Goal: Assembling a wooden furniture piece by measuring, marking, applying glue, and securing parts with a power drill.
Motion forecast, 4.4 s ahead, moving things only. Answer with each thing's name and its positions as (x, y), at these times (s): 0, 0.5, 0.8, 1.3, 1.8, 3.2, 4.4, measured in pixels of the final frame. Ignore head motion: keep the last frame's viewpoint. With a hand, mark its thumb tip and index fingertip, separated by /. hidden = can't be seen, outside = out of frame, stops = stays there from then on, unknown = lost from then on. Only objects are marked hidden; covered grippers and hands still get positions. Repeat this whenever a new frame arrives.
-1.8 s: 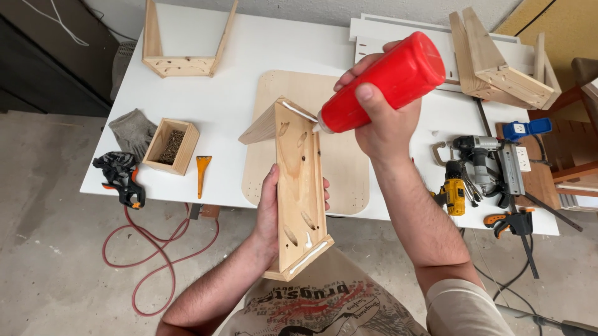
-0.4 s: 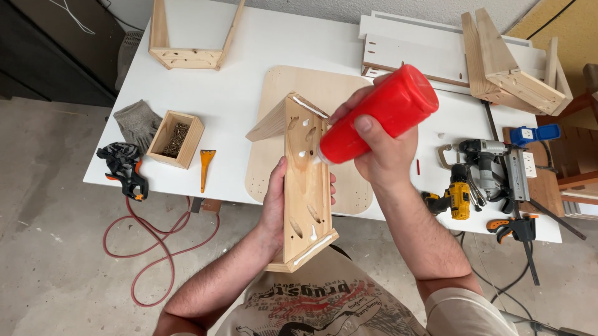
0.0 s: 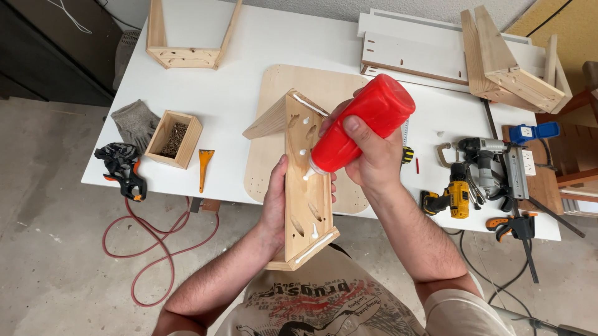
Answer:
red glue bottle: (363, 125) (361, 149) (358, 148) (377, 128) (374, 120) (407, 163) (429, 122)
wooden two-leg assembly: (306, 182) (304, 176) (303, 177) (306, 180) (304, 181) (289, 164) (261, 173)
left hand: (283, 154)/(326, 165) (282, 141)/(319, 144) (284, 145)/(316, 148) (283, 154)/(324, 164) (277, 154)/(323, 164) (261, 147)/(307, 153) (259, 181)/(255, 160)
right hand: (343, 120)/(354, 93) (340, 162)/(353, 119) (339, 154)/(348, 119) (356, 129)/(370, 99) (343, 129)/(367, 89) (426, 149)/(410, 148) (444, 133)/(426, 119)

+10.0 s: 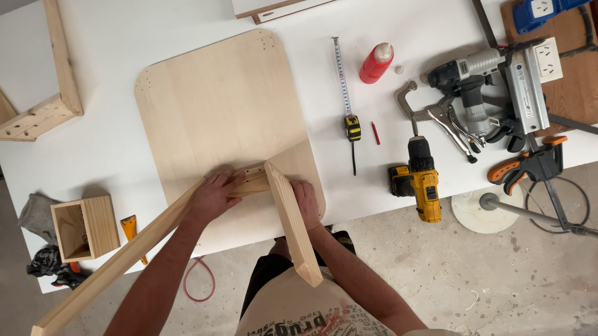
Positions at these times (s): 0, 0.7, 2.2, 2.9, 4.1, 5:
yellow cordless drill: (424, 187) (424, 187) (424, 187) (424, 187) (424, 187) (340, 291)
left hand: (240, 200)/(243, 178) (240, 200)/(245, 176) (240, 199)/(243, 175) (241, 199)/(244, 173) (240, 260)/(230, 266) (84, 235)/(89, 228)
right hand: (289, 193)/(289, 183) (290, 194)/(290, 190) (258, 210)/(252, 185) (259, 208)/(253, 183) (393, 201)/(434, 200) (329, 286)/(341, 284)

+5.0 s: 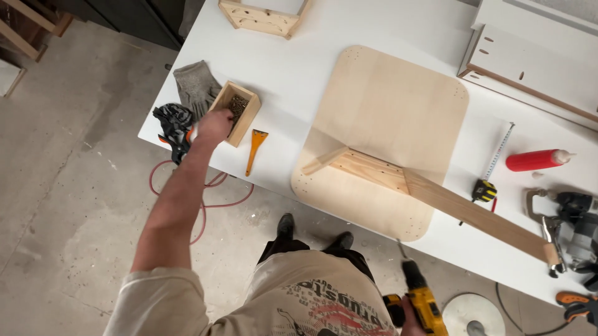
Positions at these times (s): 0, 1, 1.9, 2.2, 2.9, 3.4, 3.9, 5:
yellow cordless drill: (423, 303) (353, 266) (360, 265) (362, 264) (384, 276) (413, 304) (426, 298) (418, 259)
left hand: (230, 120)/(232, 118) (233, 121)/(239, 114) (231, 123)/(233, 121) (233, 117)/(235, 115) (279, 198)/(278, 195) (387, 138)/(385, 139) (383, 132)/(380, 136) (283, 186)/(283, 186)
right hand: (406, 295)/(414, 301) (340, 262)/(344, 257) (347, 263)/(349, 261) (348, 260)/(348, 260) (367, 272)/(373, 267) (401, 293)/(405, 287) (407, 294)/(410, 285) (390, 254)/(394, 251)

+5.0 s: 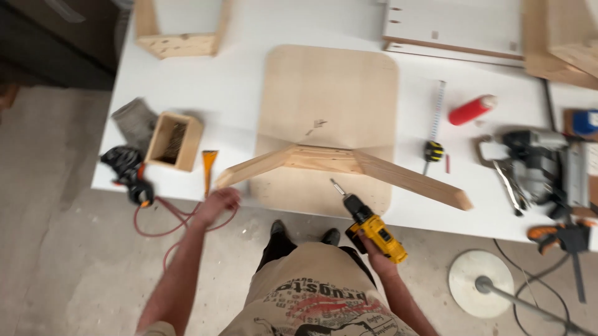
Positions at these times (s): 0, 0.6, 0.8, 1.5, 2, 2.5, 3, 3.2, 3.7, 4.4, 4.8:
yellow cordless drill: (377, 232) (350, 219) (354, 225) (378, 233) (379, 238) (410, 303) (426, 207) (428, 198) stops
single screw: hidden hidden hidden (331, 136) (329, 165) (378, 235) (414, 158) (427, 130) (422, 132) stops
left hand: (237, 196)/(239, 196) (249, 225)/(246, 229) (315, 185)/(314, 188) (340, 140)/(341, 132) (332, 158)/(327, 152) (360, 214)/(355, 214) (299, 199)/(296, 194) (282, 199)/(281, 196) (276, 181)/(264, 174) (278, 169)/(272, 176) (278, 169)/(272, 174)
right hand: (352, 234)/(356, 230) (333, 216)/(336, 218) (338, 222)/(339, 223) (360, 232)/(362, 224) (362, 230)/(369, 221) (399, 291)/(395, 287) (409, 200)/(420, 196) (411, 194)/(422, 189) (403, 215)/(424, 218) (364, 177)/(367, 177) (363, 177)/(367, 176)

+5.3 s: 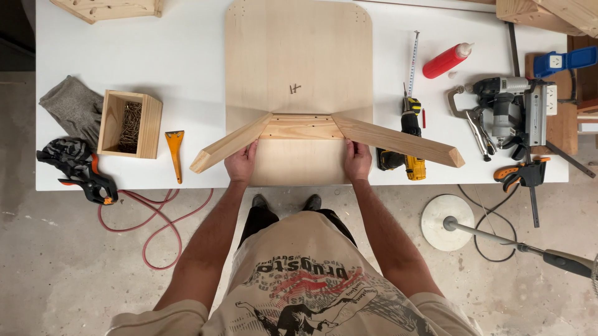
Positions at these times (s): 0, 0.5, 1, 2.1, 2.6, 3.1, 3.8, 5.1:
wooden two-leg assembly: (301, 127) (308, 125) (304, 123) (303, 127) (301, 129) (313, 128) stops
yellow cordless drill: (413, 157) (413, 157) (413, 157) (413, 157) (413, 157) (413, 157) (416, 165) (363, 152)
left hand: (258, 143)/(251, 149) (265, 141)/(251, 147) (255, 143)/(245, 147) (267, 137)/(258, 140) (273, 162)/(265, 161) (307, 143)/(313, 124) (307, 140)/(315, 125) (310, 131)/(320, 129)
right hand: (348, 139)/(351, 140) (344, 144)/(350, 147) (343, 146)/(350, 137) (349, 144)/(351, 136) (353, 153)/(356, 148) (384, 173)/(414, 175) (398, 163)/(407, 156) (352, 169)/(363, 175)

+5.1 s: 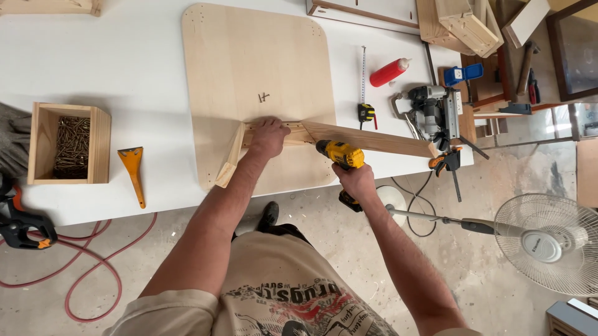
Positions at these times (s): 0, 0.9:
yellow cordless drill: (343, 154) (334, 133)
right hand: (336, 170)/(344, 174) (328, 150)/(336, 155)

